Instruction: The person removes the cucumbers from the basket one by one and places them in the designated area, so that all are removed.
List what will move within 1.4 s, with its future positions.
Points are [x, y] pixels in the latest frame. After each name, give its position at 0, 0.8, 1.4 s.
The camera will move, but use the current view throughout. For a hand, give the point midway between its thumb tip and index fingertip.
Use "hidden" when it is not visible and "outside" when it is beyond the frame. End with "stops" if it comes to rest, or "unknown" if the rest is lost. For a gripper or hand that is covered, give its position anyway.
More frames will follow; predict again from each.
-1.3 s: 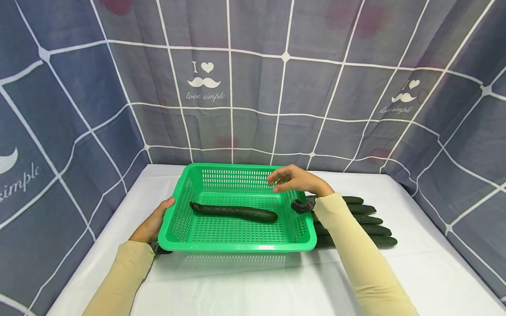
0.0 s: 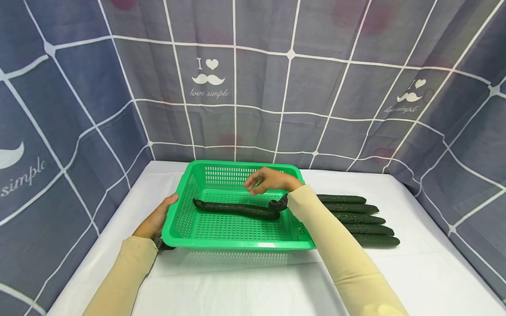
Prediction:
right hand: [245, 192] [241, 207] [241, 213]

